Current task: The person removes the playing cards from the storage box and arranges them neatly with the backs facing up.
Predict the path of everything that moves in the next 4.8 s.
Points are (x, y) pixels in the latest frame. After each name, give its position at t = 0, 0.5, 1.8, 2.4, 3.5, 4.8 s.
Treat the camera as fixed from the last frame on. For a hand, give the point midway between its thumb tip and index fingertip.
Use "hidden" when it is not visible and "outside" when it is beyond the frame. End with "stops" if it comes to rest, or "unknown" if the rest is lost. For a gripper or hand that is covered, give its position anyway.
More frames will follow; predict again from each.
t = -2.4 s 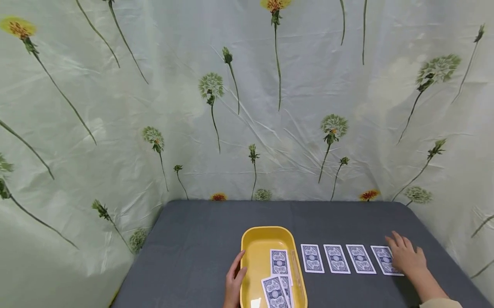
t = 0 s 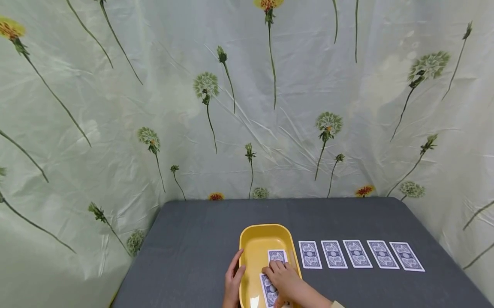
blue-backed playing card: (271, 289) (271, 291) (270, 290) (270, 285) (318, 294) (320, 292)
right hand: (267, 294) (264, 295) (261, 299) (260, 288) (307, 301) (264, 286)

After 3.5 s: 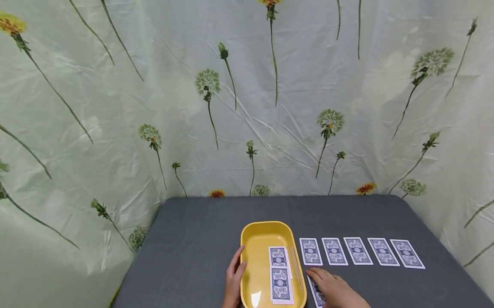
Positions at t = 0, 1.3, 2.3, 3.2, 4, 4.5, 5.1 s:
blue-backed playing card: (281, 284) (279, 284) (279, 285) (275, 288) (276, 283) (307, 265) (344, 291)
right hand: (307, 297) (265, 282) (266, 289) (263, 295) (264, 286) (298, 265) (332, 297)

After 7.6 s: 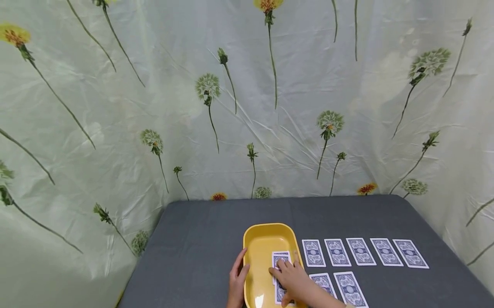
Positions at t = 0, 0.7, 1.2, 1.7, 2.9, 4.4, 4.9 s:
blue-backed playing card: (282, 287) (280, 285) (311, 268) (367, 282) (378, 292) stops
blue-backed playing card: (281, 259) (281, 259) (281, 259) (281, 259) (281, 259) (281, 272) (283, 274)
right hand: (274, 292) (268, 290) (300, 272) (355, 287) (347, 281) (271, 275) (271, 276)

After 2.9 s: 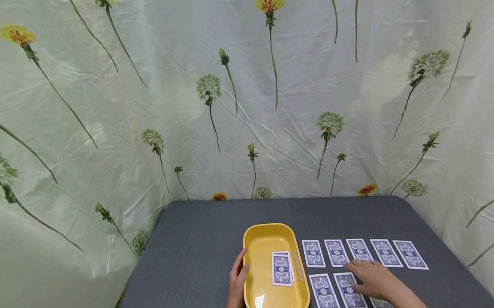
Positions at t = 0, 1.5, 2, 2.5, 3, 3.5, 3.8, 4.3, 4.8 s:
blue-backed playing card: (282, 269) (282, 271) (283, 274) (282, 276) (282, 279) (333, 254) (379, 264) (399, 289) (402, 290)
right hand: (347, 282) (271, 275) (271, 276) (273, 281) (271, 284) (324, 257) (371, 268) (389, 296) (368, 279)

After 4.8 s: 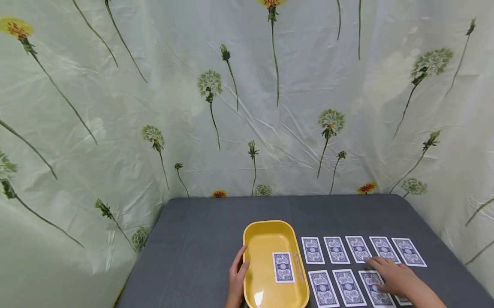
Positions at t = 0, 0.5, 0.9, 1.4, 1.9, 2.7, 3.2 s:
blue-backed playing card: (283, 267) (283, 267) (283, 267) (283, 269) (285, 276) (277, 283) (339, 262)
right hand: (367, 276) (306, 245) (273, 263) (273, 274) (272, 275) (266, 284) (324, 260)

